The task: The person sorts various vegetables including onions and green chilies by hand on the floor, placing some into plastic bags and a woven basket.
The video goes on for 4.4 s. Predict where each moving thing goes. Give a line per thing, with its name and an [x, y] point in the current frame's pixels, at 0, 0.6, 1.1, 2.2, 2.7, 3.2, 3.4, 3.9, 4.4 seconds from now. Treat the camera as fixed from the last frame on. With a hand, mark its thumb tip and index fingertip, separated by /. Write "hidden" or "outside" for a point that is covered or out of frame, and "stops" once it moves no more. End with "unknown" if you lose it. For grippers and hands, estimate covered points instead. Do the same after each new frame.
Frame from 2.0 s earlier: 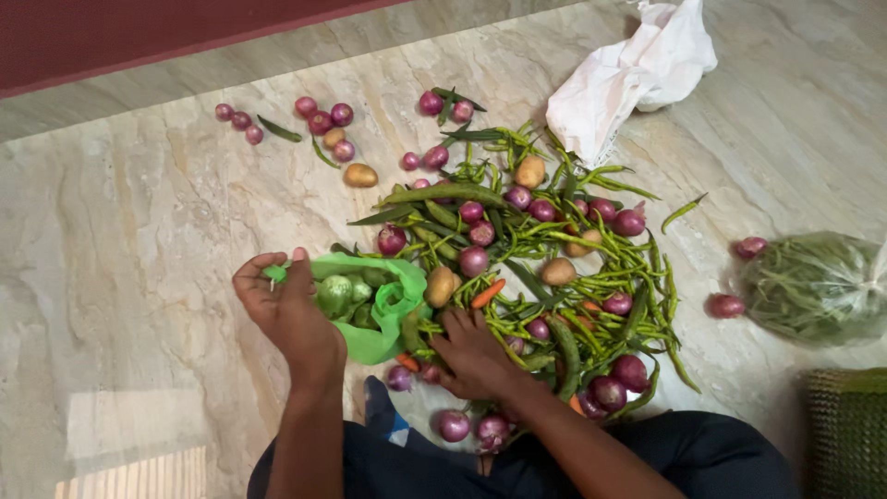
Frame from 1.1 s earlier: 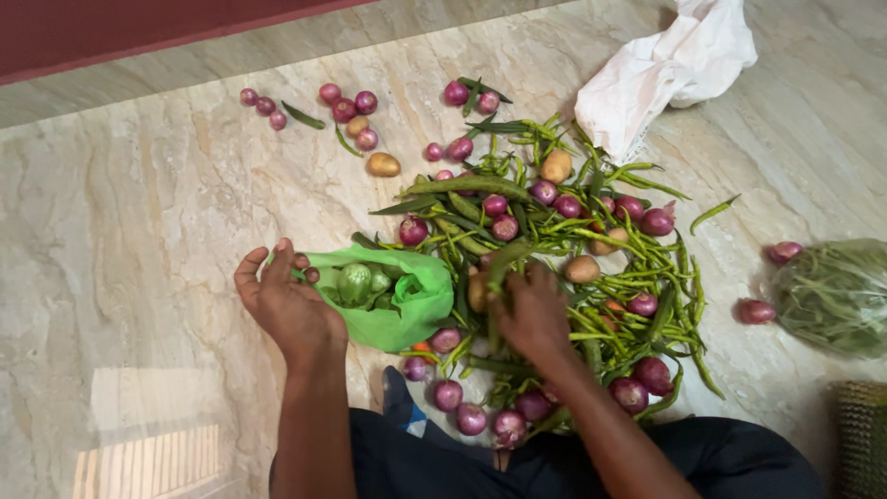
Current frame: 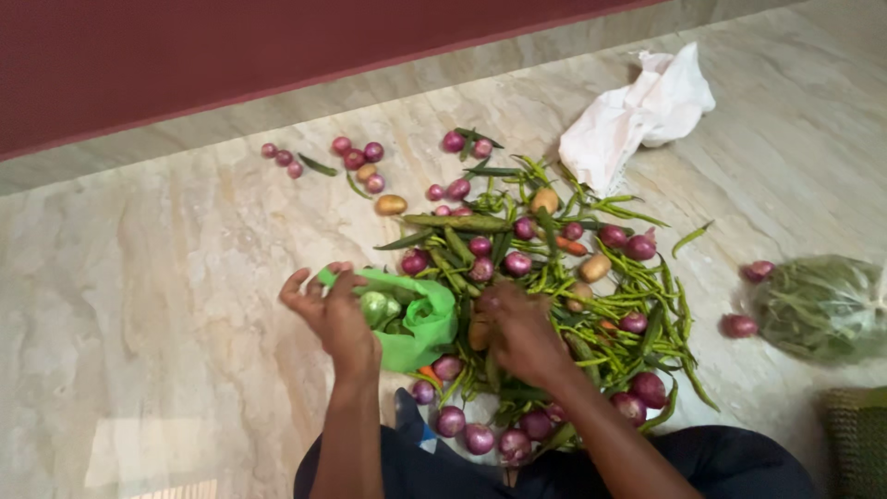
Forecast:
green plastic bag of round vegetables: [402, 316] [392, 321] [553, 320] [619, 366] [715, 229] [817, 202] [826, 196] [834, 202] [834, 202]
heap of green chilies and mixed vegetables: [554, 298] [594, 266] [594, 266] [594, 266] [594, 266] [594, 266] [594, 266] [546, 301] [529, 292]
left hand: [347, 271]/[307, 270] [250, 273]/[265, 263] [433, 308]/[423, 192] [654, 343]/[639, 290] [652, 313]/[661, 262] [612, 279]/[607, 227] [601, 281]/[593, 227] [652, 434]/[680, 411] [634, 408]/[639, 386]
right hand: [489, 337]/[474, 304] [479, 316]/[476, 313] [686, 295]/[694, 295] [603, 320]/[595, 292] [767, 174]/[779, 186] outside [882, 177]/outside [733, 286]/[748, 253] [688, 275]/[706, 243]

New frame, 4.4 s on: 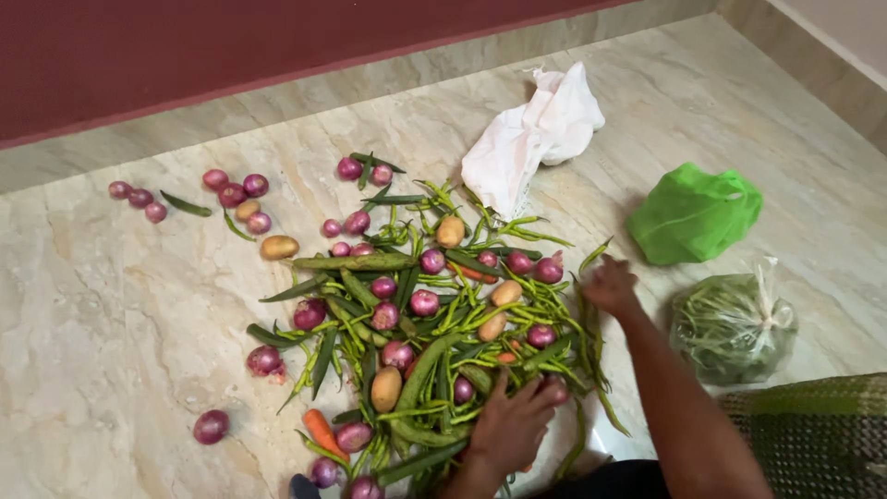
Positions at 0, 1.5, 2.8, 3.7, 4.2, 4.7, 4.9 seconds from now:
woven basket with handles: [815, 441] [815, 441] [815, 441] [815, 441] [808, 454] [879, 484] outside
heap of green chilies and mixed vegetables: [437, 326] [412, 323] [406, 315] [491, 354] stops
long curved green cucumber: [419, 374] [419, 374] [352, 343] [427, 370] stops
left hand: [546, 437]/[549, 413] outside [425, 366]/[419, 358] outside outside outside outside
right hand: [584, 286]/[596, 253] [538, 442]/[531, 398] [526, 330]/[520, 319] outside outside outside outside

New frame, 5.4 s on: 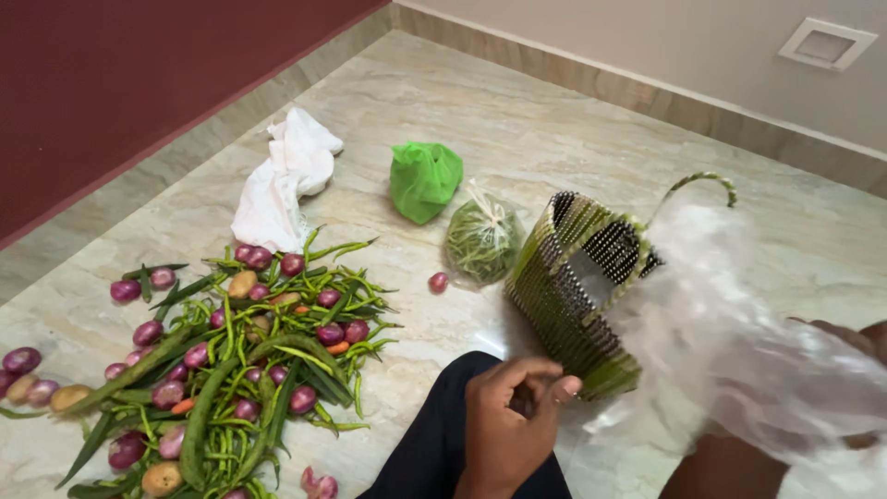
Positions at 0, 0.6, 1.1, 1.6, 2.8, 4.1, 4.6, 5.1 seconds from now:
woven basket with handles: [579, 294] [579, 294] [579, 294] [579, 294] [557, 315] [549, 314] [553, 312] [553, 306]
translucent carrier bag with handles: [735, 353] [565, 379] [494, 356] [462, 349] [473, 352] stops
small clear plastic bag: hidden hidden hidden [586, 294] [546, 298] [525, 298] [547, 319] [544, 275]
left hand: [585, 382]/[561, 364] [432, 348]/[439, 359] [370, 355]/[388, 345] [497, 344]/[479, 319] [583, 426]/[567, 423] [574, 414]/[580, 407] [582, 406]/[586, 402] [599, 388]/[606, 386]
right hand: [874, 365]/[855, 355] [676, 288]/[667, 285] [554, 330]/[544, 306] [482, 353]/[474, 328] [563, 353]/[543, 315] [539, 310]/[528, 299] [530, 272]/[528, 270] [548, 249]/[528, 232]

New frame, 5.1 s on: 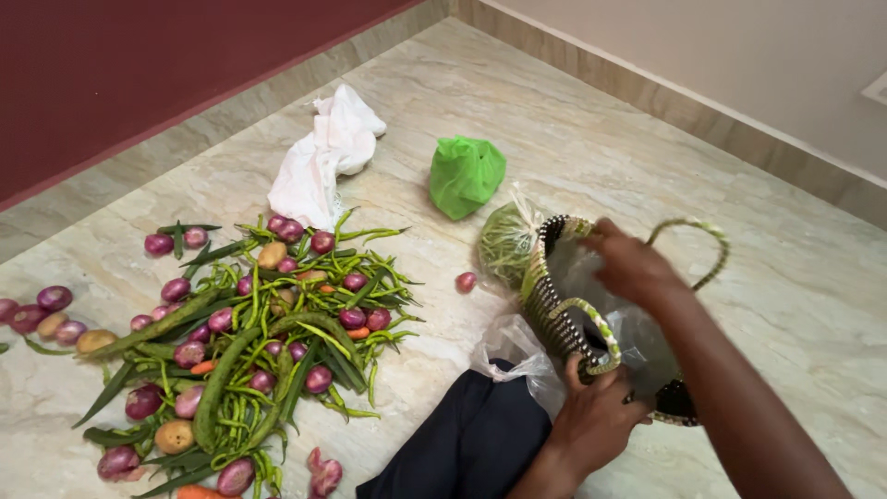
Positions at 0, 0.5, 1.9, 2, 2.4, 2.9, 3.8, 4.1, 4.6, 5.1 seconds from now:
woven basket with handles: [603, 322] [604, 324] [563, 311] stops
small clear plastic bag: [596, 288] [612, 234] [278, 349] [277, 375] [247, 427] [199, 435] [241, 394] [243, 387] [270, 375] [220, 367]
left hand: [641, 414]/[648, 413] [647, 421]/[655, 405] [266, 415]/[248, 413] [244, 431]/[234, 426] [211, 430]/[206, 423] [234, 419]/[216, 425] [244, 405]/[208, 382] [189, 448]/[162, 376] [227, 458]/[202, 376] [174, 432]/[150, 368]
right hand: [602, 262]/[583, 241] [679, 197]/[690, 177] [376, 312]/[376, 321] [367, 320]/[381, 330] [326, 398]/[313, 357] [302, 437]/[282, 405] [324, 388]/[356, 374] [333, 380]/[317, 335] [351, 382]/[350, 283] [315, 375]/[304, 308]

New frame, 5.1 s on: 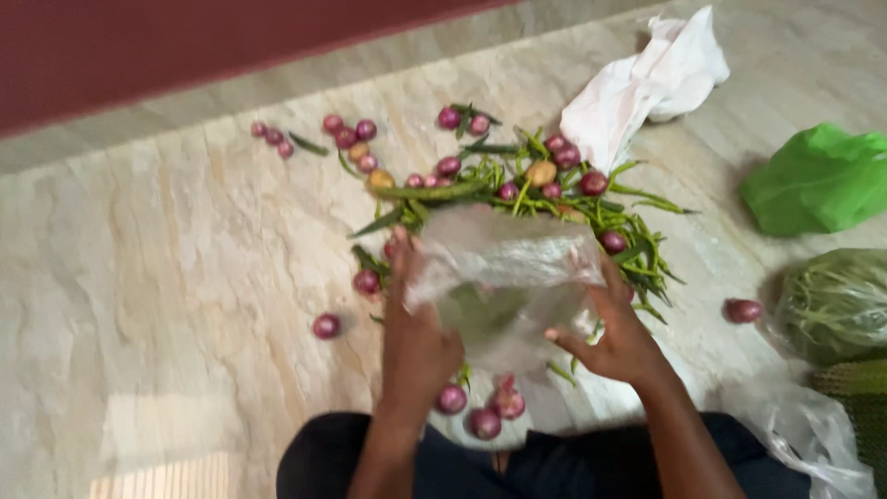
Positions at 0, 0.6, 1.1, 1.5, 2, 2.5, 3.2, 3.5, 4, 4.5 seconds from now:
small clear plastic bag: [506, 284] [383, 260] [344, 301] [350, 311] [432, 355] [424, 342] [416, 345] [425, 354] [425, 341] [425, 340]
small bunch of green chilies: hidden hidden [474, 339] [488, 350] [456, 355] [406, 344] [403, 351] [401, 362] [405, 351] [404, 354]
pair of long green chilies: hidden hidden hidden hidden hidden [549, 371] [552, 380] [450, 338] [414, 343] [412, 348]
left hand: [440, 317]/[448, 254] [374, 257]/[374, 248] [407, 274]/[405, 233] [400, 290]/[411, 260] [468, 313]/[466, 282] [414, 292]/[421, 251] [421, 297]/[428, 258] [425, 308]/[440, 272] [415, 289]/[413, 246] [409, 286]/[405, 243]
right hand: [551, 325]/[572, 254] [475, 368]/[478, 367] [462, 369]/[461, 349] [507, 363]/[508, 366] [494, 312]/[463, 316] [543, 364]/[560, 358] [558, 387]/[539, 378] [499, 349]/[476, 309] [566, 345]/[582, 355] [525, 317]/[534, 301]

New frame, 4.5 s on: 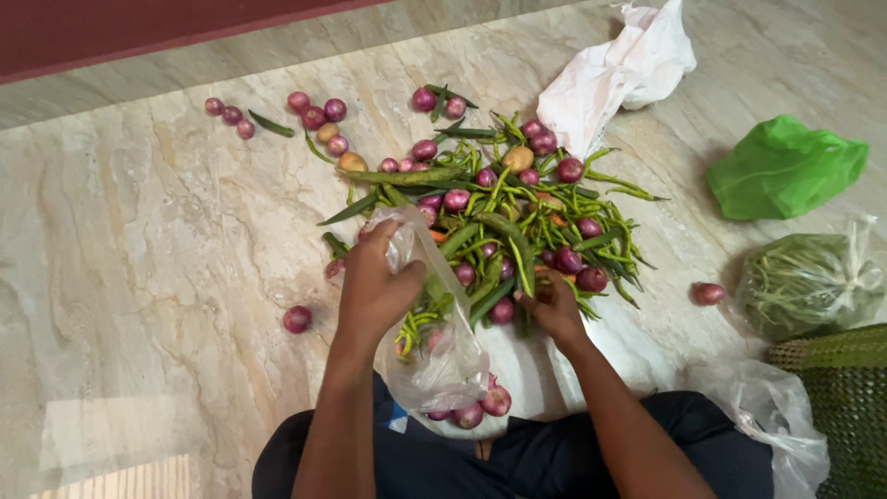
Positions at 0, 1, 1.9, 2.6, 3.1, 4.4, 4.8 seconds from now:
small clear plastic bag: [432, 316] [435, 327] [445, 297] [441, 301] [443, 308] [426, 303] [415, 283]
small bunch of green chilies: [412, 330] hidden [429, 307] [428, 313] hidden hidden hidden
pair of long green chilies: [420, 324] hidden [434, 303] [433, 306] hidden hidden hidden
few green chilies: [524, 274] [520, 276] [437, 300] [436, 304] [438, 314] [424, 331] [427, 317]
handful of green chilies: hidden hidden [568, 275] [574, 279] [472, 302] [427, 317] [428, 317]
left hand: [416, 263]/[410, 218] [446, 278]/[457, 240] [432, 272]/[417, 210] [428, 271]/[414, 208] [445, 282]/[442, 221] [413, 266]/[430, 223] [394, 255]/[383, 198]
right hand: [520, 294]/[528, 278] [482, 308]/[478, 284] [546, 297]/[538, 271] [585, 293]/[575, 273] [533, 322]/[498, 269] [479, 321]/[470, 289] [463, 341]/[464, 321]

